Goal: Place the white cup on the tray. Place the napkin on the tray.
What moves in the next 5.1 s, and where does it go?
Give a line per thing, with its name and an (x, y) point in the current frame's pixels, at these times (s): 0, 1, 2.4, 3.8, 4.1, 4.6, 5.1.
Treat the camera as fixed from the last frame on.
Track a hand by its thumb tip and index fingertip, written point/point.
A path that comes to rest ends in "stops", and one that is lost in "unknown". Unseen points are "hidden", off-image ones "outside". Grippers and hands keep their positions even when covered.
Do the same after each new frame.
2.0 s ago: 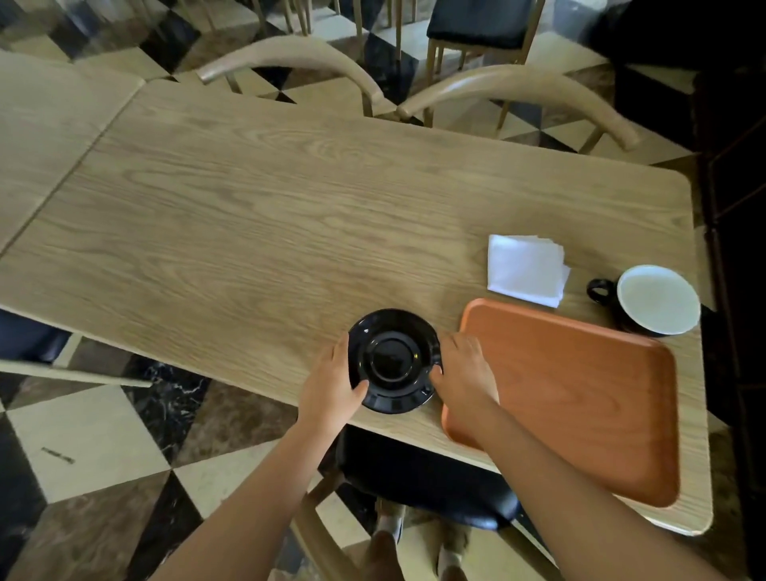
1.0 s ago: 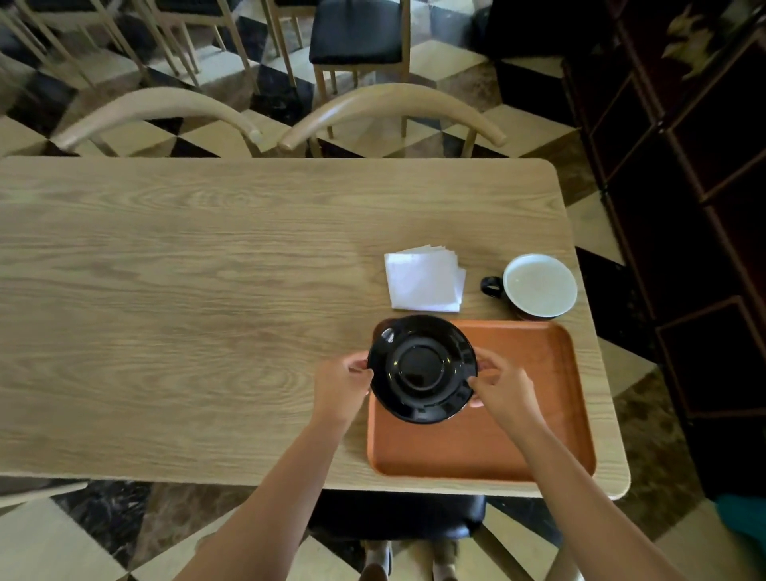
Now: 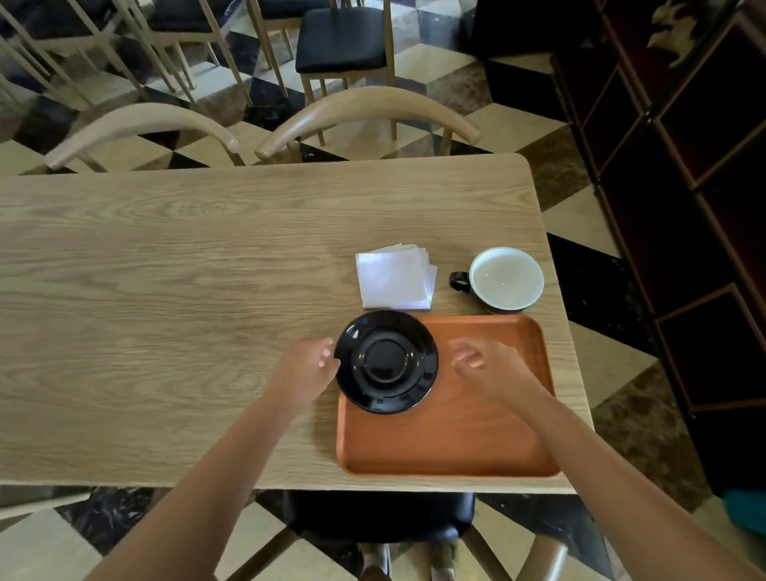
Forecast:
white cup with black handle: (505, 280) (513, 287) (515, 335) stops
white folded napkins: (395, 278) (395, 278) (395, 278) (383, 260) (396, 301) (504, 429) (521, 438)
left hand: (336, 359)/(333, 336) (494, 319)/(484, 301) (421, 322)/(412, 300) (354, 268)/(361, 266) (362, 299)/(351, 269) (447, 411)/(457, 402) (463, 430)/(477, 415)
right hand: (453, 363)/(445, 346) (531, 328)/(539, 309) (483, 305)/(487, 290) (417, 268)/(413, 248) (428, 302)/(438, 269) (533, 408)/(535, 406) (545, 424)/(539, 414)

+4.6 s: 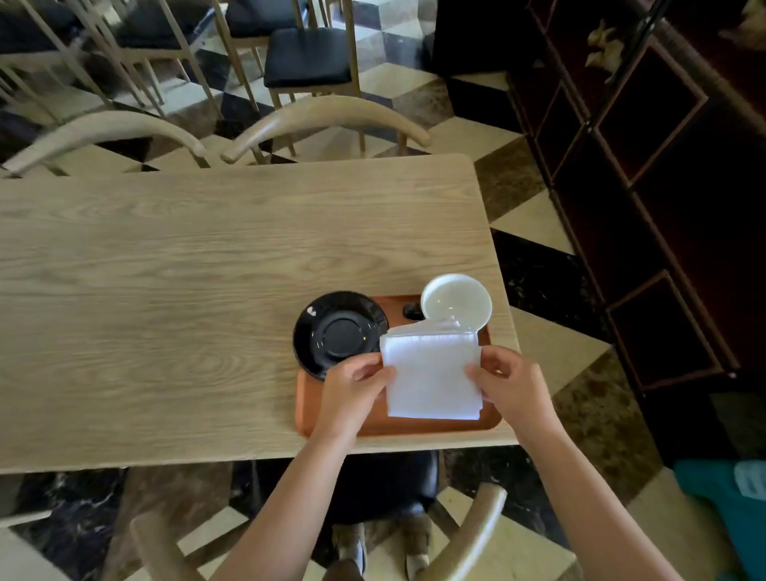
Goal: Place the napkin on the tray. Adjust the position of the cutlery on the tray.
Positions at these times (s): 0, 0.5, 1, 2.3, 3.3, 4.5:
black saucer plate: (341, 335) (341, 335) (341, 335) (342, 338) (346, 362) (346, 362)
white cup with black handle: (456, 305) (456, 305) (456, 305) (456, 305) (456, 305) (437, 320)
white folded napkins: (432, 373) (451, 390) stops
left hand: (392, 372)/(399, 360) (412, 395)/(425, 380) (422, 407)/(411, 364) (326, 409)/(330, 367) (361, 373)/(362, 329) (422, 356)/(413, 329)
right hand: (467, 364)/(465, 359) (484, 384)/(479, 377) (486, 424)/(479, 411) (379, 390)/(368, 352) (414, 368)/(413, 335) (465, 328)/(472, 296)

